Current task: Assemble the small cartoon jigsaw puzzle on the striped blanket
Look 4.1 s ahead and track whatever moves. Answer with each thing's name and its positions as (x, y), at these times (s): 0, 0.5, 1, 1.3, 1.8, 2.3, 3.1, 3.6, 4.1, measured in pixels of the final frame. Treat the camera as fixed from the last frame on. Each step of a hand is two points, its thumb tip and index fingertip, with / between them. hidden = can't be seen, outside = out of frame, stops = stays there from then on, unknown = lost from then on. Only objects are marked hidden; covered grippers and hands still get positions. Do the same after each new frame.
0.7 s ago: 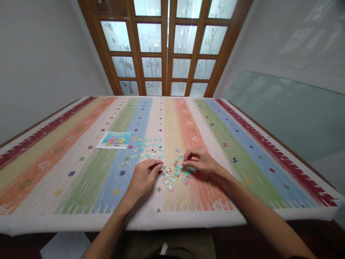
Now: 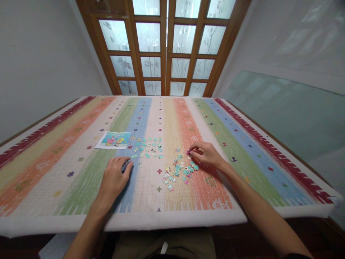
purple and white puzzle piece: hidden hidden hidden hidden hidden (191, 155) (193, 150) (195, 148) (195, 148)
left hand: (133, 163)/(132, 161) (140, 181)/(141, 168) (140, 178)/(143, 165) (139, 178)/(143, 165) (143, 179)/(149, 165) (158, 180)/(163, 168) (181, 168)/(182, 167) (183, 165)/(183, 166) (184, 163)/(185, 166)
right hand: (191, 153)/(190, 154) (193, 150)/(191, 151) (198, 152)/(193, 153) (193, 154)/(187, 154) (191, 155)/(189, 156) (192, 156)/(189, 157) (193, 165)/(192, 165) (200, 168)/(197, 166) (201, 166)/(202, 165)

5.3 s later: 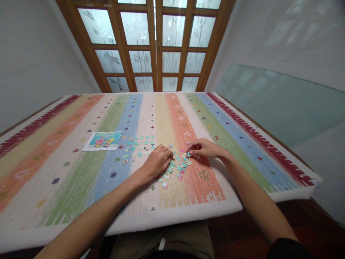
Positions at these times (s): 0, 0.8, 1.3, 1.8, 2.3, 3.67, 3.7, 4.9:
pale green puzzle piece: hidden hidden (183, 155) (152, 155) (141, 162) (139, 155) stops
left hand: (171, 157)/(172, 160) (185, 166)/(183, 166) (185, 159)/(186, 155) (148, 158)/(152, 157) (137, 162)/(137, 162) (136, 168)/(141, 166) (136, 168)/(141, 166) (132, 168)/(139, 165)
right hand: (188, 155)/(187, 156) (190, 163)/(192, 161) (186, 161)/(186, 156) (188, 158)/(186, 158) (191, 159)/(189, 159) (189, 161)/(190, 160) (189, 161)/(190, 160) (162, 161)/(164, 161)

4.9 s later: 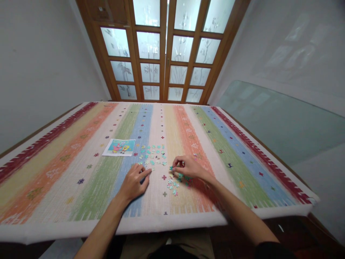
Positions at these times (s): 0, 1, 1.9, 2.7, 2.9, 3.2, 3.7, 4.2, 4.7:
left hand: (147, 174)/(152, 172) (149, 175)/(153, 174) (190, 177)/(189, 177) (189, 168)/(188, 170) (189, 167)/(189, 169) (189, 178)/(189, 178) (190, 180)/(193, 182) (168, 183)/(173, 179) (171, 188)/(175, 185)
right hand: (172, 170)/(175, 170) (190, 162)/(190, 164) (196, 170)/(196, 172) (197, 174)/(196, 176) (196, 176)/(196, 178) (198, 175)/(199, 180) (197, 168)/(195, 168) (194, 164)/(195, 168) (189, 166)/(187, 168)

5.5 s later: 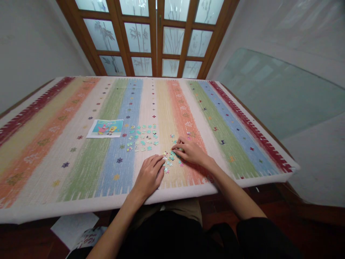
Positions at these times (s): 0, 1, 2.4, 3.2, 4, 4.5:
left hand: (163, 167)/(167, 162) (167, 172)/(174, 164) (159, 165)/(162, 165) (161, 166)/(162, 165) (160, 165)/(162, 165) (159, 164)/(162, 160)
right hand: (175, 151)/(172, 151) (179, 149)/(176, 148) (198, 152)/(193, 153) (190, 156)/(186, 152) (188, 155)/(186, 148) (188, 156)/(186, 148)

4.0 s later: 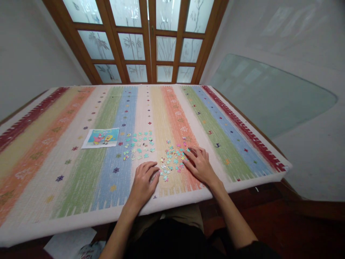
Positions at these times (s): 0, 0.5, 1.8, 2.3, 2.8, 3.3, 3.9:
left hand: (158, 172)/(159, 172) (156, 171)/(159, 167) (160, 174)/(161, 172) (164, 176)/(163, 166) (163, 175)/(163, 166) (160, 175)/(163, 166) (159, 175)/(162, 166)

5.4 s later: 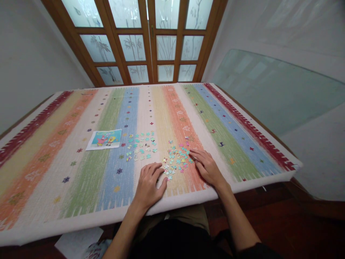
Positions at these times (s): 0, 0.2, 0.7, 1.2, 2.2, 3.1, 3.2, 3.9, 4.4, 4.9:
dark patterned puzzle piece: hidden hidden hidden hidden (172, 168) hidden hidden hidden (148, 156) (148, 156)
left hand: (164, 177)/(166, 173) (166, 177)/(168, 175) (170, 183)/(172, 177) (176, 181)/(179, 177) (173, 172)/(173, 169) (155, 160)/(157, 156) (154, 159)/(157, 156) (158, 161)/(160, 157) (172, 173)/(175, 167) (173, 174)/(177, 169)
right hand: (197, 161)/(187, 155) (197, 161)/(188, 155) (197, 160)/(191, 157) (197, 160)/(195, 158) (175, 166)/(175, 170) (194, 160)/(192, 163) (194, 160)/(191, 164) (191, 163)/(189, 162) (188, 166)/(183, 161) (181, 172)/(179, 161)

